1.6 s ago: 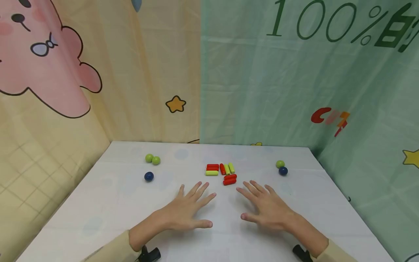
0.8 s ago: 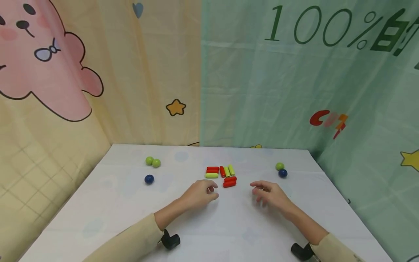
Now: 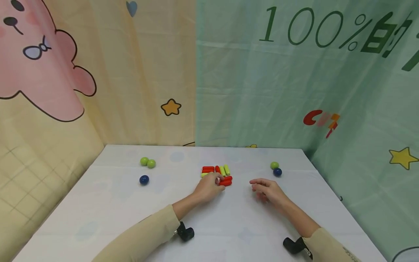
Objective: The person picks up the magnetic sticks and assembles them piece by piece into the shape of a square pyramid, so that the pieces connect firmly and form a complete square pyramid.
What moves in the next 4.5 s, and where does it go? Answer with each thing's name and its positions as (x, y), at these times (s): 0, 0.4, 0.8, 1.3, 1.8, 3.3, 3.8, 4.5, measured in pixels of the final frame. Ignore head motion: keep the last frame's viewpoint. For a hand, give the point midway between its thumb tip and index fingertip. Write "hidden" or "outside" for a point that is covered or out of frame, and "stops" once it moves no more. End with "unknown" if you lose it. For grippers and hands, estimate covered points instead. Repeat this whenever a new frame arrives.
red magnetic stick: (225, 183) (226, 183) (225, 184) (227, 186) (227, 191) stops
left hand: (223, 185) (224, 185) (223, 186) (223, 188) (224, 193) (224, 197) stops
right hand: (251, 184) (252, 184) (252, 185) (255, 184) (260, 181) (282, 169) (281, 171) (279, 172)

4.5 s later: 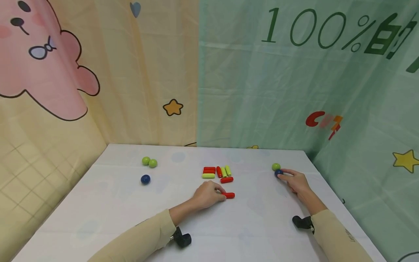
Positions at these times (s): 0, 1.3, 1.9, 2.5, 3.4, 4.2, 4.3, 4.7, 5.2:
blue magnetic ball: (279, 173) (278, 176) (274, 179) (264, 182) (247, 190) (242, 193) stops
right hand: (280, 173) (280, 176) (275, 180) (264, 182) (247, 190) (241, 192) stops

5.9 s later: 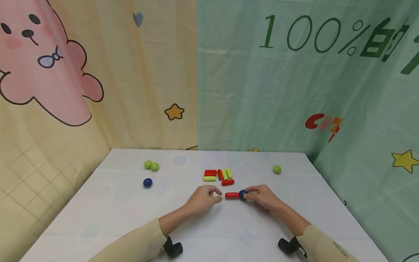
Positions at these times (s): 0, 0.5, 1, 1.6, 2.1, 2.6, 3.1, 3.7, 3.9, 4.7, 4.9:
blue magnetic ball: (148, 183) (148, 183) (148, 183) (148, 183) (148, 183) (148, 183) (148, 182) (151, 183) (153, 183) (173, 185) (180, 186)
left hand: (220, 198) (206, 191) (188, 188) (172, 185) (160, 182) (148, 180) (146, 182) (149, 183) (151, 184) (172, 186) (179, 186)

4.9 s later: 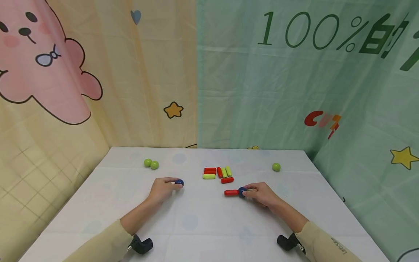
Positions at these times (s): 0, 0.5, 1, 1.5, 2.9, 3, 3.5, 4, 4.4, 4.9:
red magnetic stick: (231, 193) (231, 193) (231, 193) (231, 193) (235, 195) (235, 195) (239, 196) (243, 197) stops
blue magnetic ball: (179, 184) (196, 188) (207, 192) (214, 193) (225, 200) (226, 202) (234, 206) (244, 208) stops
left hand: (178, 184) (195, 188) (208, 192) (215, 194) (226, 203) (226, 204) (233, 209) (242, 213) (244, 213) (234, 202)

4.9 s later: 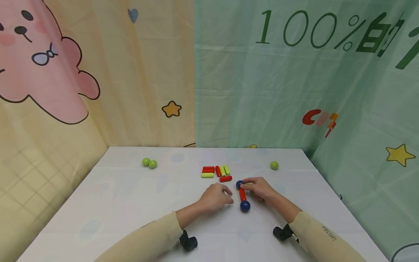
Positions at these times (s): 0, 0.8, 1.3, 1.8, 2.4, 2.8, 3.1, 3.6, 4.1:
red magnetic stick: (226, 178) (226, 178) (226, 178) (228, 181) (228, 185) stops
left hand: (232, 201) (225, 178) (225, 180) (225, 182) (225, 187) (227, 188) (227, 187) (226, 185) (214, 180)

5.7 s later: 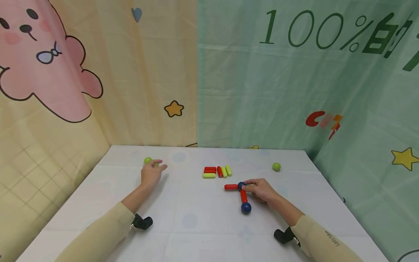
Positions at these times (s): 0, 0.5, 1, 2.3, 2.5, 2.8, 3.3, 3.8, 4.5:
green magnetic ball: (156, 164) (155, 163) (154, 163) (162, 166) (166, 167) (177, 171) (192, 179) (207, 185) (220, 188)
left hand: (161, 164) (156, 162) (153, 163) (158, 166) (164, 167) (174, 171) (190, 179) (206, 184) (220, 188)

